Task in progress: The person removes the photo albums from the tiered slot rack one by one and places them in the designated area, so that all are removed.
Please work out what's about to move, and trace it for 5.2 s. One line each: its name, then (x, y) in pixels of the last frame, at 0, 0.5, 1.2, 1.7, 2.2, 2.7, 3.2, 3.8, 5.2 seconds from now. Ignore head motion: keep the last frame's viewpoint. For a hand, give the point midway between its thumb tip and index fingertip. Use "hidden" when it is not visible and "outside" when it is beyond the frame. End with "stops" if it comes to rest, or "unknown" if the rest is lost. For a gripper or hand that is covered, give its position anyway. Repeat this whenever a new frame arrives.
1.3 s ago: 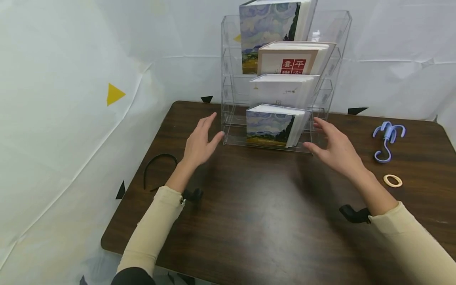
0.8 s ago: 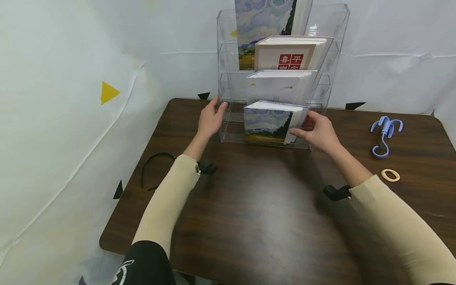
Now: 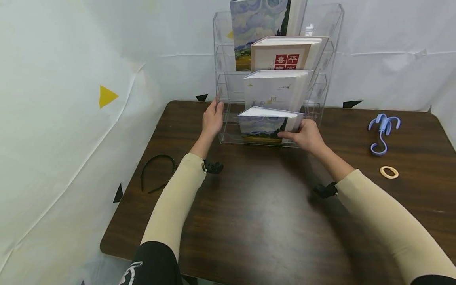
small landscape painting photo album: (268, 127) (302, 111) (366, 137) (344, 144) (342, 146) stops
white photo album with tent illustration: (275, 93) (275, 93) (275, 93) (275, 93) (275, 93) (275, 93) (275, 93) (276, 99) (355, 193)
right hand: (282, 134) (311, 121) (377, 134) (356, 140) unknown

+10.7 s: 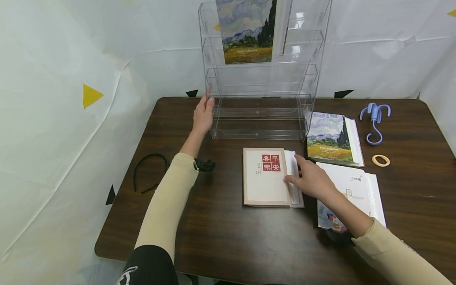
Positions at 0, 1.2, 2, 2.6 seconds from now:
right hand: (289, 165) (306, 94) (305, 98) unknown

